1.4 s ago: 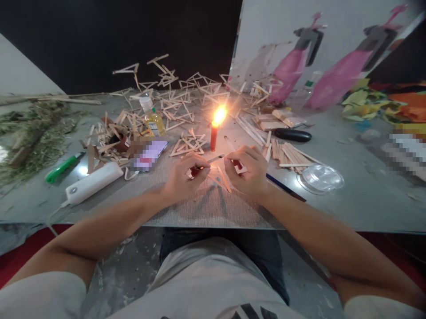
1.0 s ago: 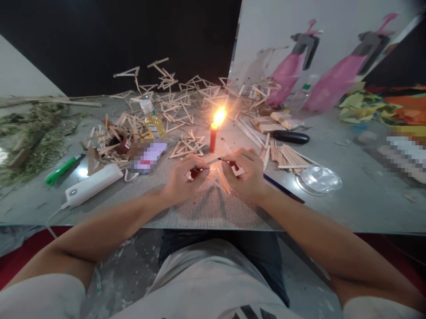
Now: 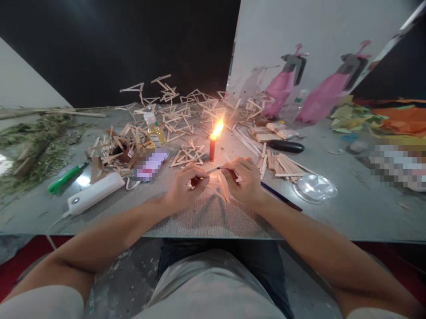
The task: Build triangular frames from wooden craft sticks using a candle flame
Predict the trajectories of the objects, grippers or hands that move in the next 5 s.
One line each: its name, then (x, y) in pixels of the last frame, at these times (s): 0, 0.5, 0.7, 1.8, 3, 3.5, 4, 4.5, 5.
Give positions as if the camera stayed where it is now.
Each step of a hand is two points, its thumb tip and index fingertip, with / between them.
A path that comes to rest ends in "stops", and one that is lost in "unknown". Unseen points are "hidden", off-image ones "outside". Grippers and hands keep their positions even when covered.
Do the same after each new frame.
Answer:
wooden craft-stick triangle: (217, 188) (218, 188) (216, 199) (215, 192) stops
right hand: (224, 169)/(223, 173) (228, 168)/(226, 176) (225, 169)/(226, 179) (219, 178)/(220, 177) (224, 172)/(223, 173) (217, 175)/(218, 177) (218, 175)/(219, 177) (215, 179)/(222, 178) (221, 179)/(217, 180)

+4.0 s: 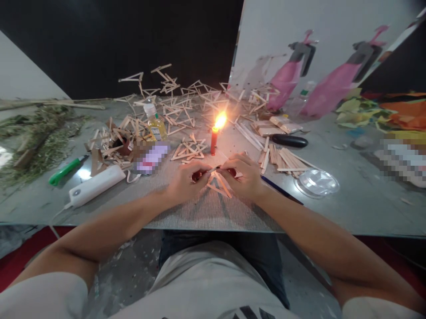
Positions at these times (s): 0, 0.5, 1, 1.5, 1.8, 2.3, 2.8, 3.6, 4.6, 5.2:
right hand: (219, 169)/(221, 171) (216, 172)/(224, 171) (222, 173)/(218, 173) (222, 172)/(218, 173) (221, 171)/(219, 172) (223, 169)/(222, 166) (228, 166)/(226, 164) (224, 173)/(220, 171) (231, 166)/(226, 164) (248, 151)/(245, 154)

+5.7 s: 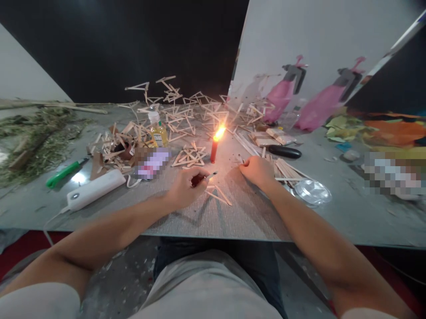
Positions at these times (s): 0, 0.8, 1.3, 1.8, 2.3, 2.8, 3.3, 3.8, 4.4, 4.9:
right hand: (242, 166)/(244, 170) (233, 161)/(233, 169) (218, 176)/(219, 182) (215, 179)/(220, 186) (218, 179)/(217, 181) (222, 178)/(216, 181) (218, 178)/(219, 184) (237, 165)/(231, 167) (245, 155)/(242, 165) (223, 174)/(226, 176)

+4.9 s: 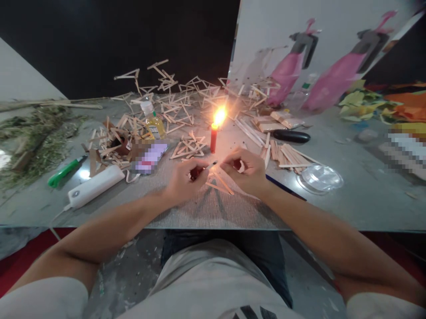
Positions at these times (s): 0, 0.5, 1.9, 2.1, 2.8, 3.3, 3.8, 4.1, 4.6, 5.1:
left hand: (206, 171)/(209, 170) (209, 176)/(214, 174) stops
right hand: (221, 164)/(225, 167) (216, 171)/(225, 173) (217, 171)/(218, 174) (216, 170)/(218, 175) (221, 164)/(219, 168) (220, 167)/(219, 168) (220, 171)/(220, 173) (219, 172)/(222, 175) (219, 170)/(218, 173) (215, 170)/(216, 175)

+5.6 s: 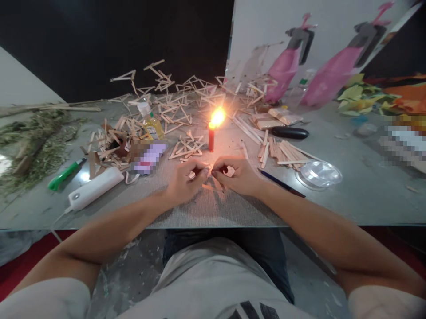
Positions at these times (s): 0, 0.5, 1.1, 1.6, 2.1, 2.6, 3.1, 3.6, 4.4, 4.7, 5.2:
short stick with blackened tip: (208, 173) (202, 179) (196, 193) (196, 193) (196, 193) hidden hidden hidden hidden hidden hidden
elongated wooden craft-stick triangle: hidden hidden (196, 169) (170, 144) (207, 143) (222, 161) (218, 159) (217, 158) (214, 160) stops
left hand: (206, 170)/(206, 175) (208, 167)/(207, 168) (195, 161)/(199, 156) (176, 140)/(176, 138) (198, 156)/(191, 159) (207, 182)/(209, 177) (205, 176)/(209, 174) (206, 180)/(211, 175) (206, 183)/(211, 178) (207, 183)/(210, 179) (208, 183)/(210, 181)
right hand: (213, 173)/(213, 176) (225, 160)/(222, 163) (228, 157)/(221, 159) (227, 154)/(222, 156) (212, 175)/(209, 167) (216, 175)/(216, 177) (213, 170)/(216, 175) (213, 168)/(218, 174) (211, 171)/(220, 178) (211, 172)/(218, 178) (213, 174)/(212, 176)

